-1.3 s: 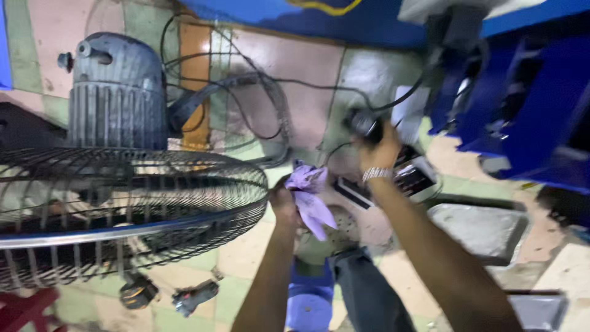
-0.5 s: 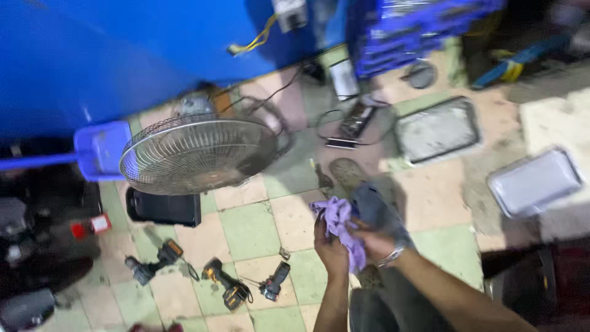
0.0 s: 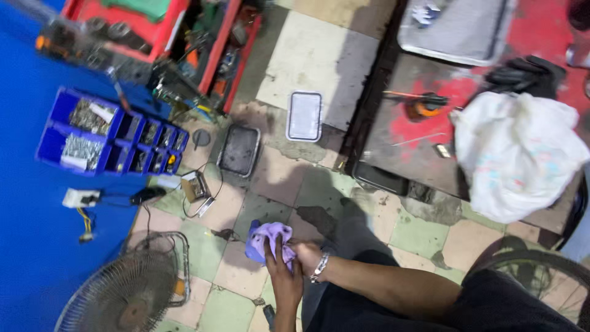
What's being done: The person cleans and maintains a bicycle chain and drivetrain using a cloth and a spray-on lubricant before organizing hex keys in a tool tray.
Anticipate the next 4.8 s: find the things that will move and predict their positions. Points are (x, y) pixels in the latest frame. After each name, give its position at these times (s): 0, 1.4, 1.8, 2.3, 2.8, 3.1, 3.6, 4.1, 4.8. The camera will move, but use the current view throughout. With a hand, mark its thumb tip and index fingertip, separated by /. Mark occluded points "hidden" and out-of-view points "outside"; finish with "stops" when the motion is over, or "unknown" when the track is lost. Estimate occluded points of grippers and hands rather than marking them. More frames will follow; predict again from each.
purple cloth: (272, 243) outside outside (417, 121) (450, 88) (450, 88) (450, 88) (450, 88) (436, 103)
orange and black lubricant spray can: (424, 107) (424, 107) (428, 109) (412, 117) (351, 111) (367, 109) (367, 115) (372, 113) (391, 120)
small steel socket: (442, 150) (442, 150) (442, 150) hidden hidden hidden (413, 144) (449, 100) outside
left hand: (299, 260)/(280, 237) (482, 169)/(487, 149) (432, 127)/(435, 92) (423, 136)/(418, 103) (356, 123)/(351, 95) (370, 123)/(366, 94) (370, 128)/(367, 97) (379, 126)/(373, 99) (399, 130)/(391, 103)
right hand: (291, 244)/(286, 246) (564, 205)/(575, 182) outside (418, 129)/(414, 125) (430, 159)/(447, 149) (411, 164)/(412, 162) (405, 146)/(414, 152) (446, 99)/(448, 104) (452, 112)/(458, 110)

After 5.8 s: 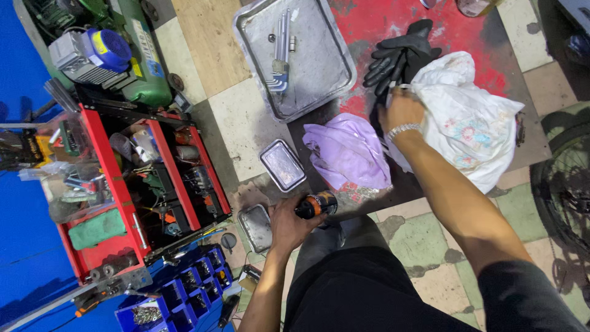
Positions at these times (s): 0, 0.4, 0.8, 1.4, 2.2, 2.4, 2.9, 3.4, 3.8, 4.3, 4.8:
orange and black lubricant spray can: (316, 205) (317, 205) (317, 201) (305, 208) (280, 210) (246, 206) (190, 149) (182, 140) (181, 142) hidden hidden
pair of steel wrenches: (386, 96) (386, 98) (384, 101) (380, 105) (316, 37) (292, 40) hidden hidden hidden (299, 46) (299, 46)
white patterned cloth: (459, 120) (455, 122) (436, 131) stops
small black part: hidden hidden hidden hidden hidden (304, 54) (220, 174) (225, 181) (224, 183) (204, 169) (261, 150)
left hand: (323, 219)/(304, 195) (325, 218)/(306, 195) (325, 215)/(307, 192) (314, 219)/(296, 197) (287, 221)/(268, 203) (251, 214)/(235, 200) (193, 146)/(185, 152) (189, 140)/(180, 144) (187, 140)/(175, 142) (215, 145)/(214, 144) (237, 89)/(241, 91)
right hand: (383, 109)/(400, 96) (384, 123)/(392, 114) (384, 147)/(385, 131) (384, 131)/(395, 127) (330, 45)/(333, 34) (298, 70)/(298, 52) (217, 175)/(220, 173) (221, 180)/(226, 180) (220, 182)/(224, 182) (199, 169)/(206, 164) (250, 154)/(260, 150)

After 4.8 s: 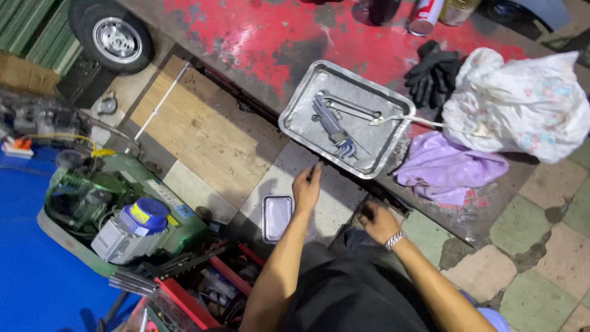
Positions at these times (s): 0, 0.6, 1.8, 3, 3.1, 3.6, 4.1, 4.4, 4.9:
hex key set in holder: (334, 129) (333, 134) (513, 150) (437, 148) (442, 151) (437, 123) (413, 139) (363, 134) (398, 123)
single long hex key: hidden hidden hidden (401, 169) (389, 177) (374, 168) (361, 160) (325, 126) (377, 148)
small black part: (367, 212) (397, 190) hidden hidden hidden hidden hidden hidden hidden
left hand: (318, 172)/(318, 173) (343, 128)/(326, 135) (457, 153)/(462, 132) (381, 170)/(383, 166) (367, 177)/(368, 172) (400, 148)/(399, 131) (335, 174)/(335, 163) (341, 130)/(335, 127) (404, 155)/(395, 153)
right hand: (361, 222)/(364, 213) (391, 189)/(396, 184) (516, 154)/(502, 139) (451, 144)/(431, 136) (458, 144)/(438, 135) (424, 134)/(432, 131) (421, 137)/(420, 138) (374, 139)/(371, 136) (389, 168)/(376, 166)

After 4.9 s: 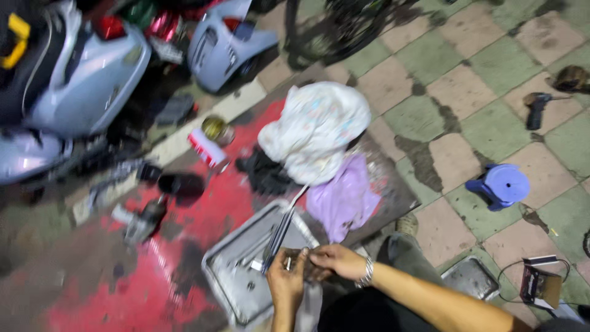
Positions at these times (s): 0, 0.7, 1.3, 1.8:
single long hex key: (291, 264) (524, 129) outside outside
small black part: hidden (508, 100) outside outside
left hand: (306, 250)/(302, 254) (529, 97)/(518, 101) outside outside
right hand: (315, 255)/(309, 263) (524, 116)/(508, 125) outside outside

